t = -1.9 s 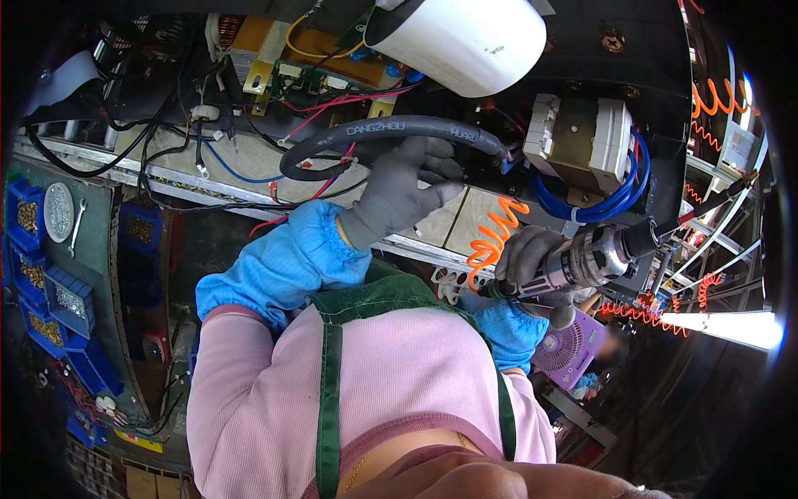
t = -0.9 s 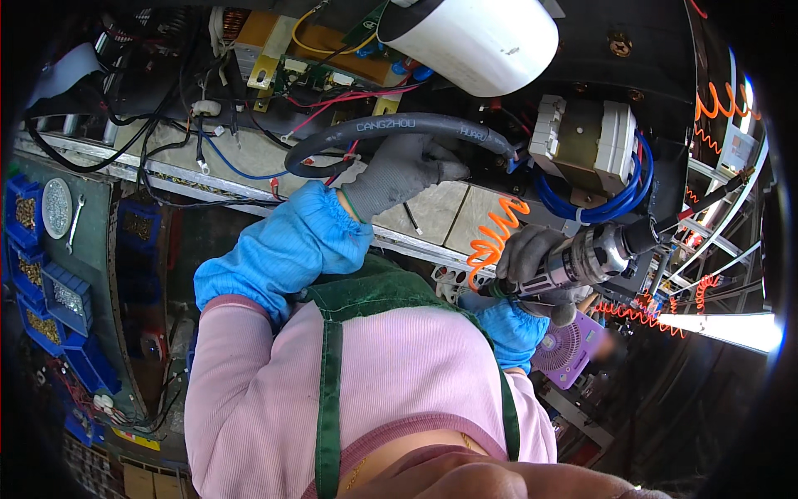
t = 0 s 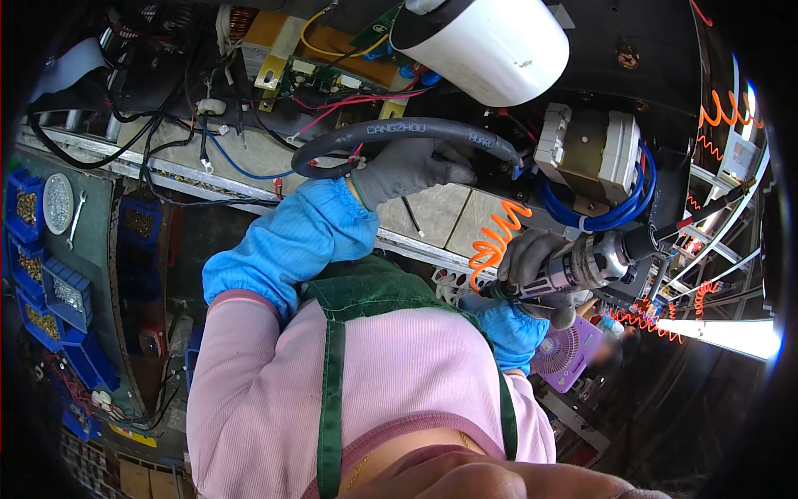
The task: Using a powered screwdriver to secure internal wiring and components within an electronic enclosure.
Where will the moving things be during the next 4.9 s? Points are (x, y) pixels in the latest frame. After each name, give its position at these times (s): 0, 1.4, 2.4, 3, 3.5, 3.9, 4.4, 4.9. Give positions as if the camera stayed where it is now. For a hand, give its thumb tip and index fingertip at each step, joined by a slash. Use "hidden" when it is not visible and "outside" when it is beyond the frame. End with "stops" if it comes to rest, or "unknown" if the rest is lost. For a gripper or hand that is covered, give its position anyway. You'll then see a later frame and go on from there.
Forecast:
thick black sleeved cable: (391, 128) (391, 128) (391, 128) (386, 91) (388, 83) (395, 107) (391, 89) (390, 117)
left hand: (468, 180)/(476, 155) (466, 180)/(474, 153) (458, 187)/(474, 155) (462, 177)/(492, 174) (462, 171)/(494, 165) (460, 178)/(481, 163) (461, 175)/(500, 163) (453, 178)/(473, 163)

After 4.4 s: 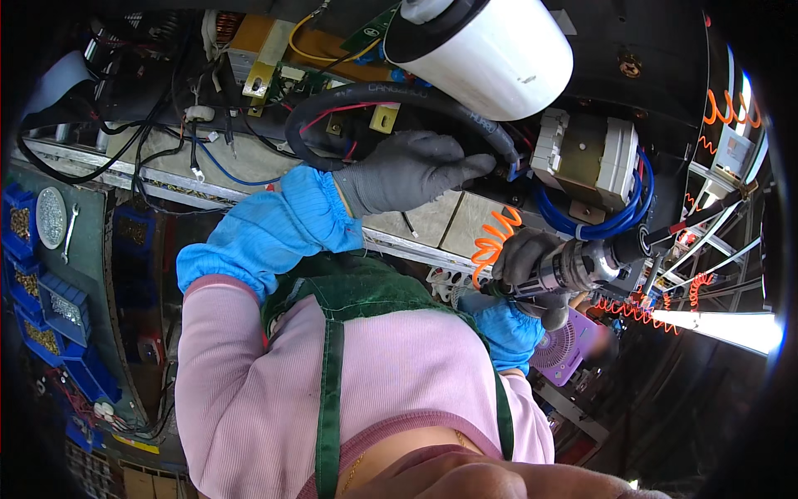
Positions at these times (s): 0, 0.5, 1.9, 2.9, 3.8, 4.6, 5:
thick black sleeved cable: (383, 92) (382, 120) (380, 103) (372, 72) (384, 112) stops
left hand: (454, 177)/(494, 166) (447, 181)/(467, 166) (456, 183)/(475, 177) (445, 184)/(460, 178) (459, 185)/(469, 159) (459, 188)/(463, 163) (457, 186)/(460, 170)

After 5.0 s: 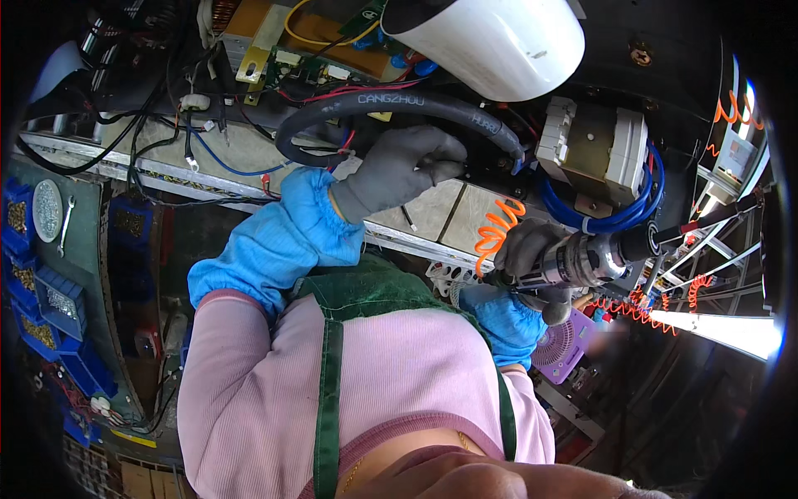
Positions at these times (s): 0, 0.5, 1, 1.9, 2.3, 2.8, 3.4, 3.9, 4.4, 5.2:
silver pneumatic screwdriver: (592, 257) (590, 259) (591, 251) (579, 227) (581, 222) (581, 222) (586, 238) (582, 257) (578, 251) (578, 248)
left hand: (458, 178)/(461, 162) (414, 172)/(419, 156) (370, 206)/(374, 186) (376, 157)/(365, 120) (377, 170)/(372, 142) (363, 133)/(374, 115) (412, 166)/(412, 154) (461, 175)/(455, 172) (442, 173)/(449, 171) (456, 172)/(455, 153)
right hand: (550, 333)/(533, 275) (543, 331)/(524, 273) (557, 322)/(526, 259) (541, 304)/(536, 198) (540, 299)/(536, 191) (541, 300)/(535, 195) (550, 305)/(538, 213) (553, 284)/(523, 273) (545, 316)/(529, 267) (538, 302)/(526, 256)

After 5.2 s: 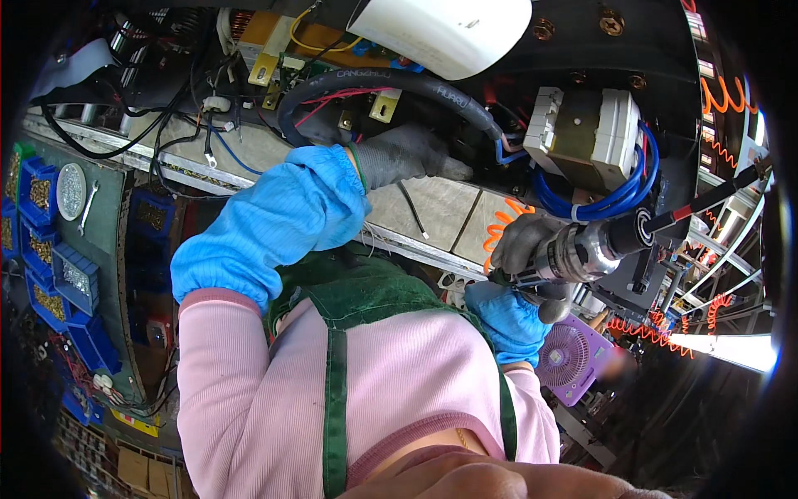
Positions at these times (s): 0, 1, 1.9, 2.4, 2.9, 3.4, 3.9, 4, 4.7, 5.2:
silver pneumatic screwdriver: (582, 249) (579, 247) (519, 234) (530, 218) (532, 216) (528, 215) (531, 219) (530, 219) (515, 251) (431, 287)
left hand: (464, 177)/(465, 160) (461, 192)/(468, 150) (433, 162)/(426, 142) (432, 162)/(423, 139) (435, 168)/(422, 144) (431, 166)/(418, 145) (430, 163)/(416, 144) (431, 164)/(417, 145) (353, 164)/(335, 138) (273, 170)/(265, 139)
right hand: (538, 305)/(529, 258) (553, 325)/(551, 209) (527, 273)/(525, 208) (535, 253)/(536, 194) (536, 255)/(537, 191) (539, 249)/(529, 195) (537, 258)/(532, 197) (536, 258)/(531, 197) (534, 280)/(529, 241) (452, 314)/(450, 286)

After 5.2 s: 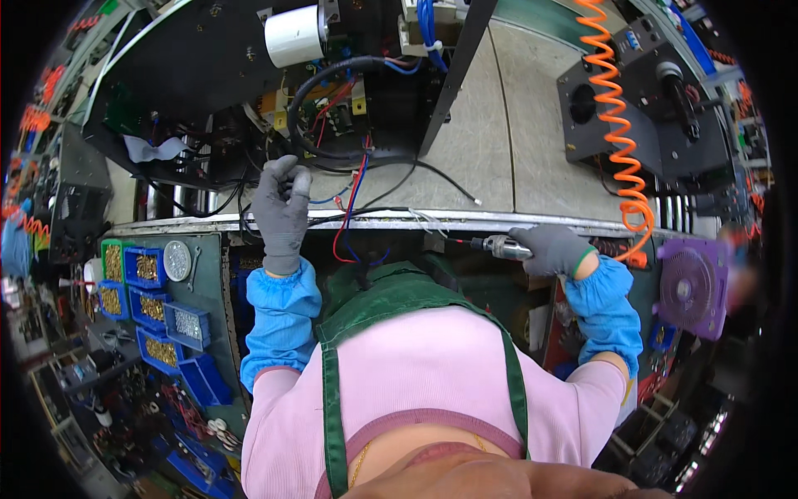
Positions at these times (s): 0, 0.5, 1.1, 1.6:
silver pneumatic screwdriver: (501, 247) (521, 266) (518, 254) hidden
thick black sleeved cable: (319, 76) (319, 76) (359, 116) (444, 128)
left hand: (306, 176)/(293, 160) (297, 180)/(280, 158) (369, 186)/(356, 160) (440, 195)/(438, 173)
right hand: (531, 264)/(520, 240) (531, 258)/(539, 258) (520, 245)/(530, 240) (443, 171)/(447, 150)

